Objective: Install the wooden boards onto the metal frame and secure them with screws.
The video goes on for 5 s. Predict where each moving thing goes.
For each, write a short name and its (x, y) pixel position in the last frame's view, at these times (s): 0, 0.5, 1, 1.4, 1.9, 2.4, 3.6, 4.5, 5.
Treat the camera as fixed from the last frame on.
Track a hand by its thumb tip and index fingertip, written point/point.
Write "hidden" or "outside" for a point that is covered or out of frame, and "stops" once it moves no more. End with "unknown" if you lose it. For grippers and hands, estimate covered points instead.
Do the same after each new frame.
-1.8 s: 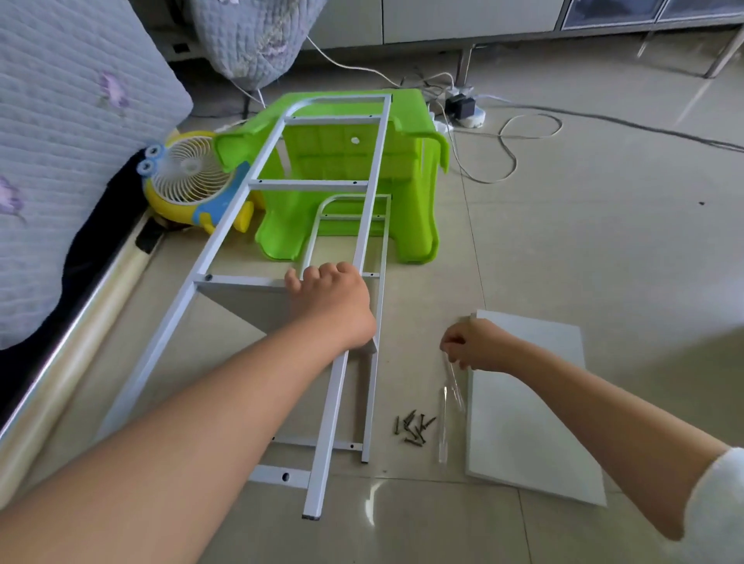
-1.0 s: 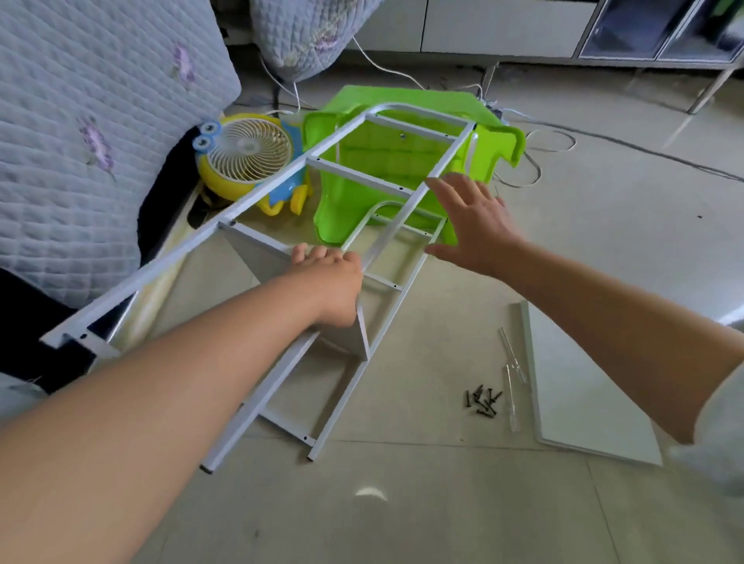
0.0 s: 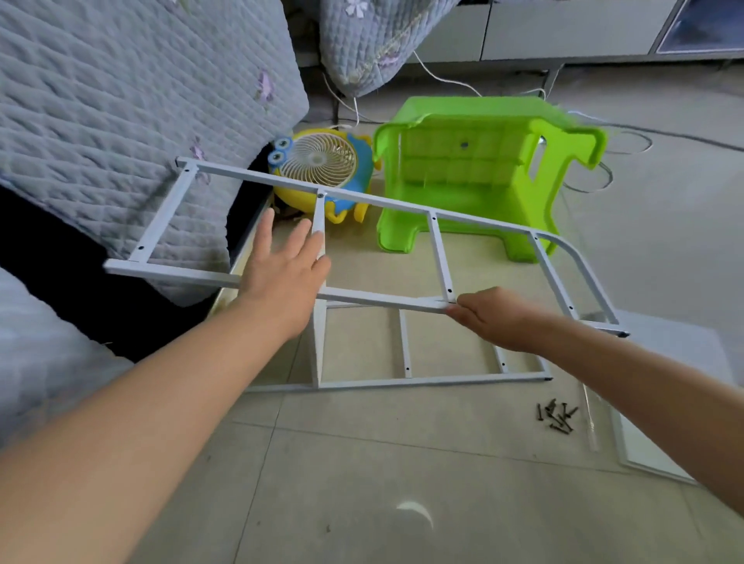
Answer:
white metal rack frame: (366, 285) (375, 288) (378, 283) (366, 284) (364, 287) (374, 323) (530, 359) (498, 302) (484, 296)
clear-handled screwdriver: (589, 419) (589, 419) (589, 419) (587, 402) hidden hidden hidden hidden hidden
pile of black screws: (557, 415) (557, 415) (550, 409) (580, 411) (590, 411) stops
left hand: (307, 278)/(331, 247) (391, 313)/(405, 291) (482, 334)/(481, 320) (490, 338)/(487, 328) (480, 336)/(486, 335) (478, 425)/(482, 417) (483, 316)/(468, 260) (472, 339)/(466, 290) (611, 364)/(600, 327)
right hand: (442, 304)/(474, 322) (482, 332)/(466, 308) (567, 443)/(551, 423) (541, 428)/(551, 436) (629, 388)/(621, 370) (482, 286)/(479, 291) (666, 419)/(672, 458) (578, 343)/(579, 381) (702, 465)/(743, 468)

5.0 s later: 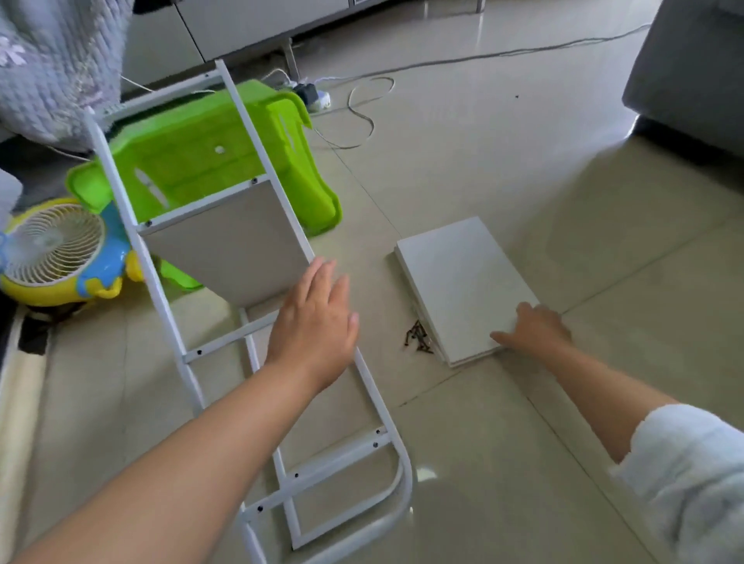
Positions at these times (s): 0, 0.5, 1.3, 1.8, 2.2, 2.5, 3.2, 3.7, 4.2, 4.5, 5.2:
white metal rack frame: (244, 302) (249, 299) (248, 300) (248, 300) (248, 300) (257, 301) (256, 288) (233, 278) (236, 279) (238, 279) (233, 283)
white wooden board: (467, 287) (471, 287) (495, 289) (539, 345) (510, 367) (480, 355) (406, 338) (343, 287) (326, 300) (314, 301) (308, 301)
left hand: (350, 309)/(337, 279) (395, 300)/(389, 269) (427, 257)/(405, 281) (468, 299)/(472, 303) (382, 311)/(380, 274) (244, 335)/(249, 310) (234, 286)/(228, 281) (213, 274)/(205, 282) (213, 271)/(208, 278) (219, 275)/(221, 262) (236, 271)/(229, 281)
right hand: (493, 332)/(521, 315) (506, 321)/(545, 316) (580, 324)/(566, 331) (576, 254)/(585, 253) (532, 311)/(566, 298) (492, 296)/(523, 280) (385, 272)/(402, 252) (334, 238)/(342, 231) (339, 244)/(348, 236) (325, 248)/(322, 238) (368, 252)/(369, 245)

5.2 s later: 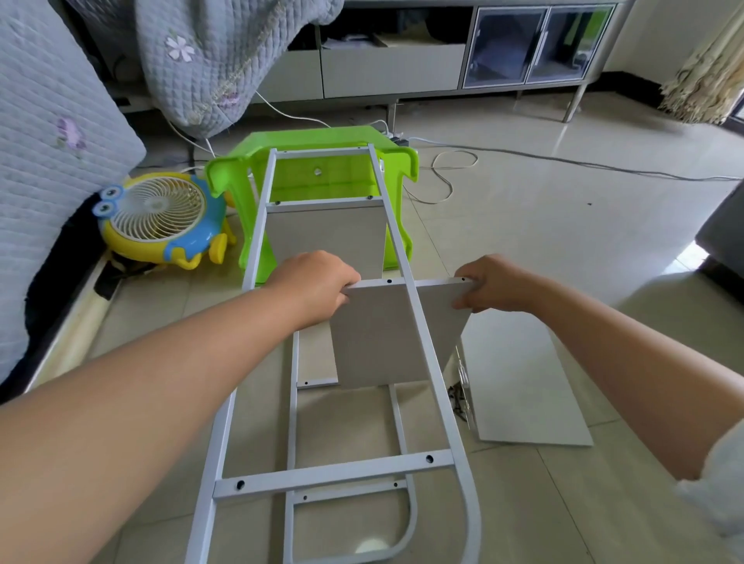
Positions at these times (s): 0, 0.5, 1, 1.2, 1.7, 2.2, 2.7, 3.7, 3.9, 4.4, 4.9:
white metal rack frame: (331, 297) (331, 290) (329, 295) (322, 293) (315, 294) (307, 303) (312, 303) (326, 297) stops
white wooden board: (393, 334) (349, 328) (348, 332) (340, 332) (335, 334) (328, 339) (315, 338) (325, 337) stops
left hand: (346, 288)/(341, 295) (345, 281)/(342, 279) (310, 281)/(313, 277) (302, 279)/(305, 272) (295, 284)/(296, 280) (292, 300)/(295, 280) (262, 296)/(245, 298) (272, 290)/(252, 295) (271, 292)/(251, 299) (269, 295)/(236, 306) (270, 295)/(241, 302)
right hand: (459, 307)/(467, 302) (406, 301)/(408, 302) (409, 302)/(418, 299) (398, 304)/(405, 301) (391, 312)/(407, 310) (381, 326)/(392, 327) (367, 325)/(374, 325) (374, 323)/(374, 305) (377, 320)/(382, 312) (373, 319)/(379, 304) (373, 320)/(374, 307)

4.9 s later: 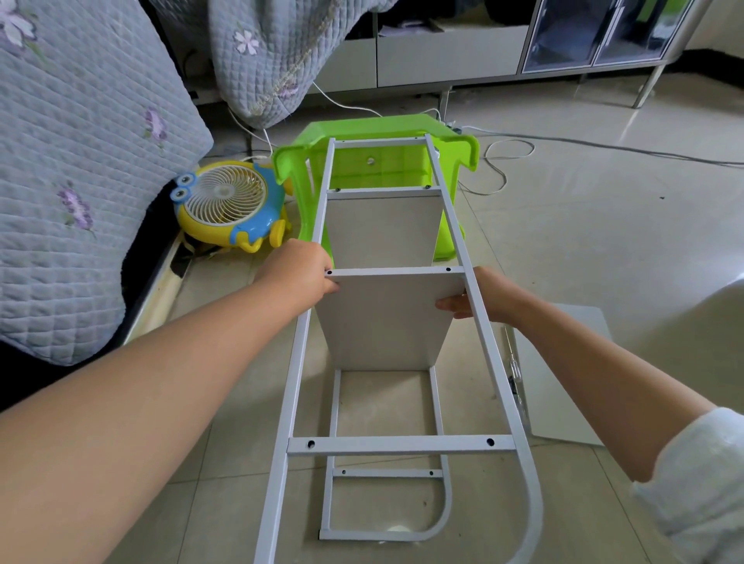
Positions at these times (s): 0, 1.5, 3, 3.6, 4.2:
white metal rack frame: (386, 279) (386, 261) (384, 268) (383, 271) (383, 274)
left hand: (339, 278)/(315, 282) (327, 252)/(314, 259) (400, 257)/(393, 259) (399, 256)/(398, 252) (406, 257)/(401, 251)
right hand: (433, 307)/(436, 295) (452, 256)/(453, 261) (458, 256)/(450, 258) (521, 403)/(514, 410) (509, 404)/(504, 404)

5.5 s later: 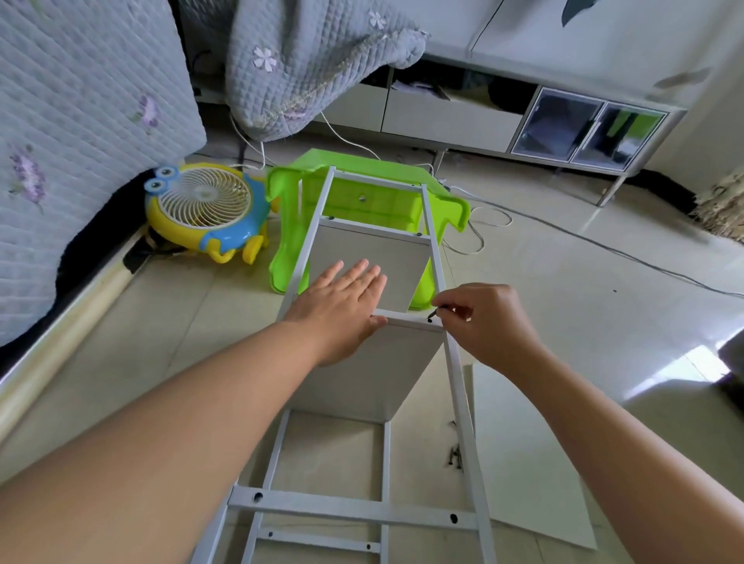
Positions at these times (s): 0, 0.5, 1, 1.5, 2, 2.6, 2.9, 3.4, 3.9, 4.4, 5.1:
clear-handled screwdriver: (479, 445) (479, 445) (479, 445) (479, 445) (463, 461) (481, 430) (501, 356) (488, 267) (481, 261) (472, 264) (471, 259)
left hand: (384, 307)/(382, 261) (383, 305)/(378, 265) (383, 300)/(378, 263) (378, 290)/(367, 263) (377, 289)/(359, 264) (375, 287)/(359, 264) (374, 289)/(361, 258) (379, 290)/(367, 256) stops
right hand: (446, 306)/(430, 301) (445, 306)/(428, 302) (430, 305)/(416, 306) (489, 419)/(485, 423) (476, 486)/(468, 476) (472, 449)/(476, 468) (500, 380)/(493, 385) (510, 231)/(496, 244) (502, 216)/(493, 232) (487, 219)/(481, 236) (475, 223)/(457, 227)

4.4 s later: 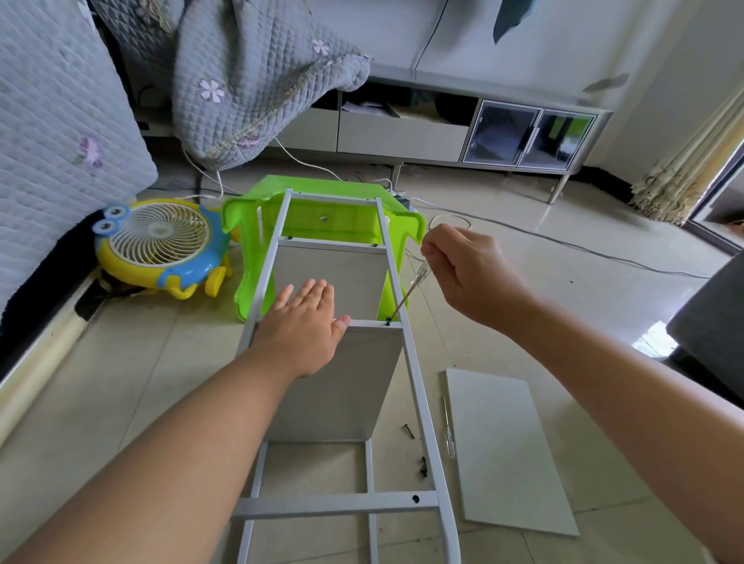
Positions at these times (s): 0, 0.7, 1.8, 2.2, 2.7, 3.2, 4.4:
clear-handled screwdriver: (414, 285) (414, 280) (402, 277) (400, 277) (404, 279) (402, 280) (403, 294)
right hand: (427, 239)/(427, 253) (419, 243)/(404, 246) (395, 249)/(402, 254) (383, 250)/(407, 255) (394, 262)/(403, 255) (394, 251)/(396, 255) (391, 274)/(404, 268)

